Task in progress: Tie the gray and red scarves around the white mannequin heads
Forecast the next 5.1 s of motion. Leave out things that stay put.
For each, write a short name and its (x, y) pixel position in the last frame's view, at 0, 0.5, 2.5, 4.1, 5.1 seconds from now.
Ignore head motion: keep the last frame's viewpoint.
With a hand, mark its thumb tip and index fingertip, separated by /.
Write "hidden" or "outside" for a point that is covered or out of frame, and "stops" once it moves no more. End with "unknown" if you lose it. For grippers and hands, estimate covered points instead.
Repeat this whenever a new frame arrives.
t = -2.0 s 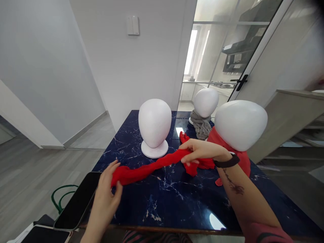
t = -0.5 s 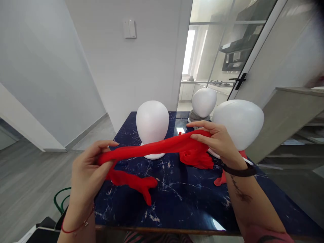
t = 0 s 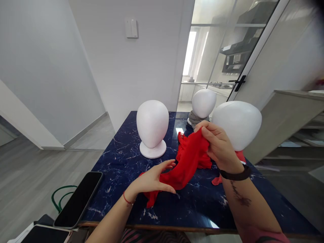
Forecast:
bright red scarf: (190, 155) (194, 145) (188, 85) (171, 140) (164, 154)
left hand: (176, 194)/(177, 159) (151, 177)/(158, 180) (114, 98)/(118, 94) (129, 133)/(129, 131) (147, 157)/(148, 154)
right hand: (201, 128)/(196, 132) (227, 111)/(220, 115) (192, 77)/(195, 81) (171, 124)/(172, 124) (162, 156)/(160, 157)

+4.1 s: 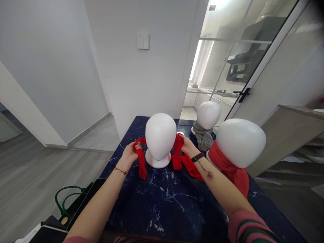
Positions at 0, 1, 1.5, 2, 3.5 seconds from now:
bright red scarf: (177, 152) (170, 166) (165, 172) (160, 177) (173, 171)
left hand: (137, 143)/(138, 140) (153, 167)/(154, 164) (158, 174)/(156, 165) (161, 176)/(161, 166) (159, 166)/(160, 166)
right hand: (177, 136)/(178, 135) (169, 168)/(167, 169) (169, 172)/(161, 171) (157, 178)/(155, 177) (182, 169)/(178, 166)

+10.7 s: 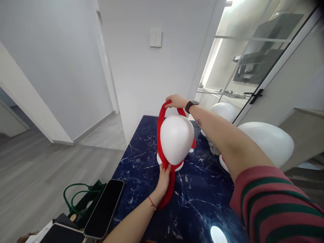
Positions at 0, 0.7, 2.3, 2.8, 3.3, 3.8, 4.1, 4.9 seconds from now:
bright red scarf: (160, 138) (196, 158) (167, 185) (167, 193) (160, 170) (157, 172) (147, 187) (167, 177)
right hand: (166, 107)/(168, 106) (210, 179)/(210, 180) (147, 214)/(144, 200) outside (159, 171)/(158, 170) (146, 168)/(144, 165) (140, 186)/(132, 171) (170, 177)/(175, 174)

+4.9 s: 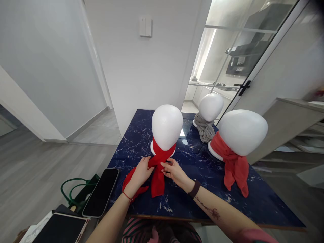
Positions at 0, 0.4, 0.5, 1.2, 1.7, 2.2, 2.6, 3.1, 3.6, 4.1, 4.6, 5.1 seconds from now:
bright red scarf: (159, 163) (160, 160) (160, 160) (161, 161) (162, 162) (162, 160) (164, 160) (163, 161) (163, 159) stops
left hand: (151, 166)/(153, 157) (149, 163)/(152, 165) (153, 163)/(154, 166) (159, 152)/(160, 151) (162, 156)/(159, 153) (158, 153)/(156, 153) (159, 154)/(163, 153) (162, 151)/(162, 156) (160, 154)/(157, 152) (159, 154)/(156, 153) (154, 157)/(154, 151) (156, 152)/(152, 149)
right hand: (161, 163)/(166, 161) (157, 164)/(158, 166) (160, 161)/(160, 162) (161, 162)/(161, 164) (161, 154)/(160, 152) (166, 155)/(164, 153) (166, 156)/(165, 153) (165, 157)/(165, 154) (168, 155)/(168, 153) (168, 152)/(168, 153) (168, 151)/(167, 153) (169, 150)/(169, 151)

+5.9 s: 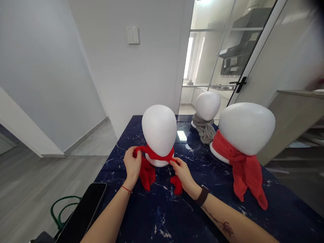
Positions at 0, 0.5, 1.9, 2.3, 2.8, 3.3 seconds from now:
bright red scarf: (156, 159) (159, 164) (159, 167) (159, 168) stops
left hand: (141, 151)/(142, 149) (143, 157)/(143, 157) (152, 156)/(149, 156) (157, 162)/(157, 161) (159, 160)/(157, 157) (160, 168)/(154, 162)
right hand: (170, 160)/(169, 160) (168, 164)/(168, 162) (169, 156)/(167, 160) (161, 167)/(160, 167) (158, 174)/(163, 166) (164, 172)/(162, 170)

